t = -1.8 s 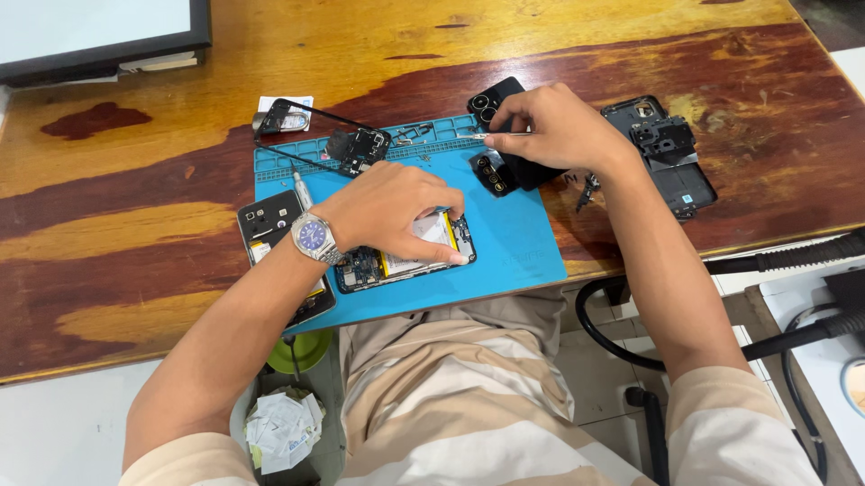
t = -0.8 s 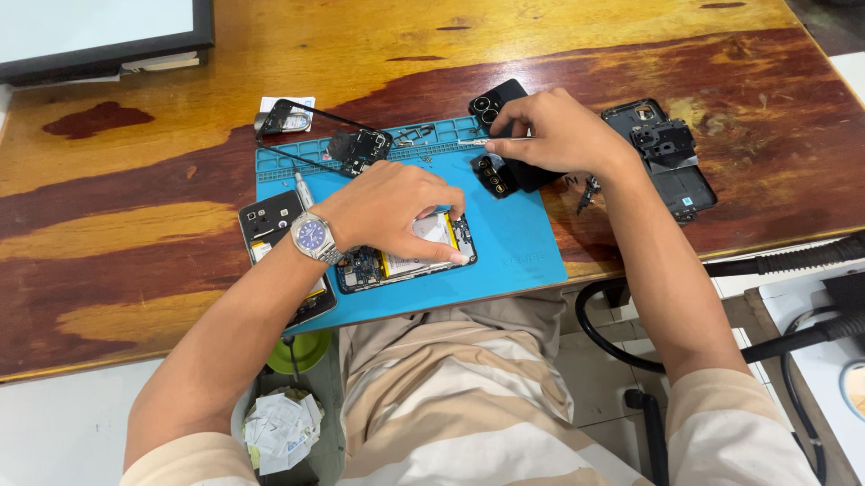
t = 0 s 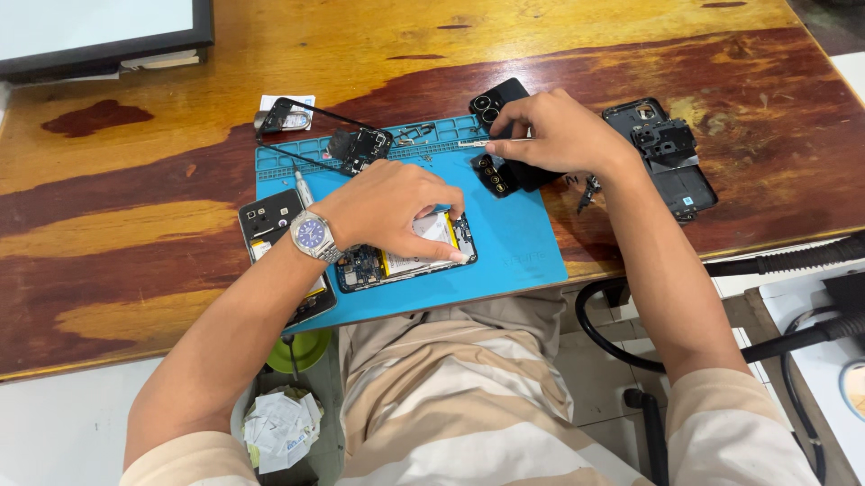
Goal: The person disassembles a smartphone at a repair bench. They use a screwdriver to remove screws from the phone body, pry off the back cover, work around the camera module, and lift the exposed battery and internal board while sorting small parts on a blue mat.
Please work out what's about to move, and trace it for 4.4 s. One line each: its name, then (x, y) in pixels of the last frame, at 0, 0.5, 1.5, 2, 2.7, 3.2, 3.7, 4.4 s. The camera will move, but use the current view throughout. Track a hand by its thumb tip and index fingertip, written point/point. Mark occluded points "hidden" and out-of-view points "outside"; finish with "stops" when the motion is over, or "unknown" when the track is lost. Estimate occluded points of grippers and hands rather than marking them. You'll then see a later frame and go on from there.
slim metal pry tool: (520, 140) (520, 141) (512, 146) (510, 147) (513, 148) (513, 148) (515, 143) (443, 218)
left hand: (458, 262)/(444, 223) (458, 263)/(440, 225) (450, 264)/(412, 230) (436, 217)/(411, 200) (339, 126)/(322, 127) (291, 127)/(257, 135) (246, 93)/(227, 98) (420, 168)/(387, 178)
right hand: (491, 152)/(497, 132) (491, 152)/(497, 132) (484, 155)/(492, 137) (482, 159)/(490, 139) (487, 162)/(491, 139) (487, 160)/(491, 139) (491, 158)/(494, 138) (444, 284)/(427, 214)

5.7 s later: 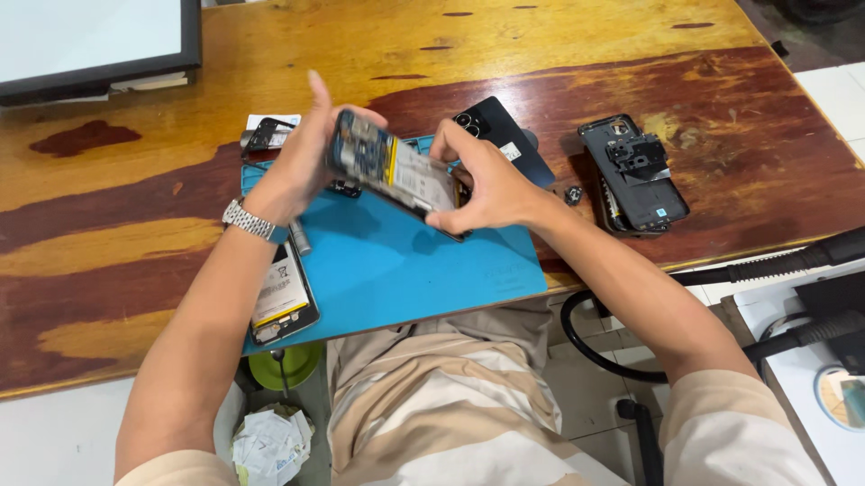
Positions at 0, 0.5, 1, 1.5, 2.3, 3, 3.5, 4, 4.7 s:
opened smartphone with exposed battery and blue circuit board: (397, 173) (398, 153) (383, 176) (373, 190) (377, 201) stops
slim metal pry tool: (451, 167) (447, 164) (436, 189) (439, 192) (441, 196) (439, 190) (435, 189) (435, 190) (437, 183)
left hand: (315, 77)/(384, 124) (367, 109)/(406, 114) (346, 96)/(399, 121) (347, 93)/(401, 143) (367, 105)/(417, 138) (381, 145)/(423, 136) (401, 165)/(424, 138) (399, 186)/(423, 134) (395, 148)/(418, 139)
right hand: (430, 221)/(438, 163) (412, 197)/(441, 158) (402, 223)/(426, 190) (409, 211)/(427, 199) (413, 215)/(431, 201) (417, 211)/(436, 195) (412, 210)/(432, 195) (412, 211)/(428, 193) (412, 198)/(427, 186)

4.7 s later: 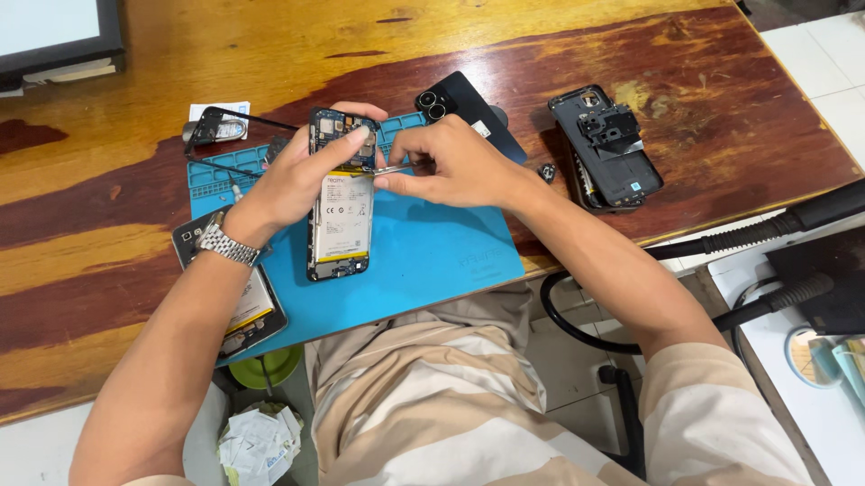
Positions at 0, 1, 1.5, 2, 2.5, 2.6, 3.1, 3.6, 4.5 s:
slim metal pry tool: (407, 167) (408, 188) (410, 189) (422, 160) (424, 138) (425, 139) (425, 145) (426, 145) (444, 44)
left hand: (359, 134)/(384, 122) (352, 118)/(386, 122) (353, 118)/(385, 124) (352, 117)/(385, 121) (325, 112)/(394, 115) (325, 110)/(396, 114) (336, 127)/(396, 115) (361, 159)/(397, 111) (363, 162)/(395, 123)
right hand: (382, 185)/(398, 171) (385, 212)/(360, 168) (386, 215)/(368, 179) (391, 173)/(392, 175) (402, 142)/(407, 145) (402, 145)/(409, 148) (395, 153)/(402, 160) (396, 152)/(406, 158) (448, 69)/(433, 65)

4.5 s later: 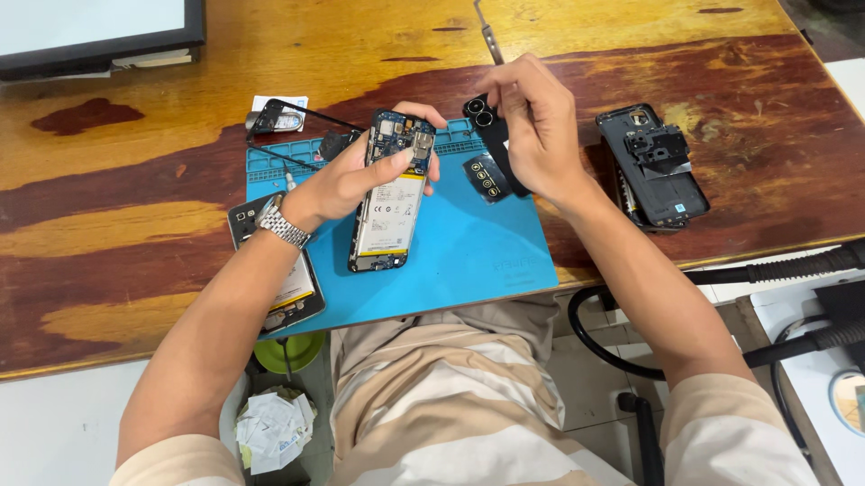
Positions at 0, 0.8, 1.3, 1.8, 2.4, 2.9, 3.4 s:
slim metal pry tool: (496, 54) (500, 100) (478, 107) (472, 109) stops
left hand: (407, 161)/(440, 127) (411, 147)/(441, 126) (402, 131)/(442, 124) stops
right hand: (497, 78)/(483, 74) (491, 99)/(483, 83) (474, 112)/(467, 108) (476, 107)/(465, 105) stops

